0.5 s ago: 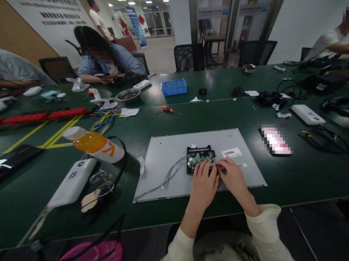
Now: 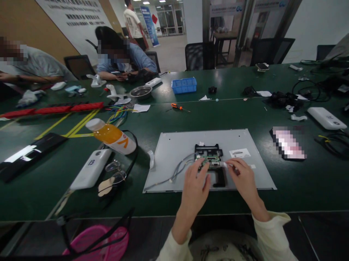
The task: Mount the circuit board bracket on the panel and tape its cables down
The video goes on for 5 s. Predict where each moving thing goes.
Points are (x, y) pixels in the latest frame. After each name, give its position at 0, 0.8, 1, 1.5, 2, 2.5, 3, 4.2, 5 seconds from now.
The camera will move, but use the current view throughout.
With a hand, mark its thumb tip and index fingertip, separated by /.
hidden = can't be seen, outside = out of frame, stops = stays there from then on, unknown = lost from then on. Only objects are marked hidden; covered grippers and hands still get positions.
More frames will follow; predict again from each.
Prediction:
long white tape strip: (151, 159) (153, 156) (156, 156) (176, 170) (176, 165) (177, 166) (177, 166) (164, 162) (140, 166)
short white tape strip: (223, 165) (223, 165) (223, 165) (223, 164) (223, 164) (223, 164) (223, 164) (223, 161) (240, 164)
left hand: (206, 175)/(208, 163) (150, 154)/(152, 152) (150, 152)/(150, 150) (171, 161)/(172, 159) (179, 174)/(182, 168) (178, 172)/(178, 162) (176, 175)/(178, 161) (158, 169)/(162, 161) (175, 162)/(177, 154)
right hand: (230, 166)/(225, 164) (229, 170)/(225, 167) (228, 169)/(224, 166) (188, 188)/(180, 180) (183, 197)/(177, 181) (184, 192)/(178, 182) (184, 194)/(177, 177) (227, 167)/(221, 162) (246, 167)/(241, 157)

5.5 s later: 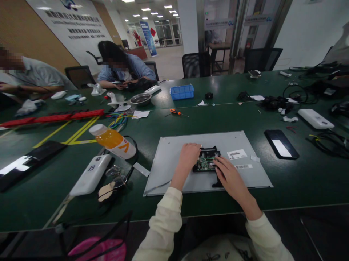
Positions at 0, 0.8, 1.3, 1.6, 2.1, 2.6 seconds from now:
small white tape square: (201, 146) (194, 125) (193, 133) stops
left hand: (199, 150)/(200, 150) (190, 126)/(193, 129) (192, 137)/(194, 133) (200, 150)/(200, 143) (199, 153)/(201, 147) (199, 153)/(201, 148)
right hand: (218, 170)/(212, 161) (219, 170)/(212, 161) (219, 170)/(212, 162) (218, 170)/(211, 162) (255, 159)/(257, 154) (259, 160)/(258, 157)

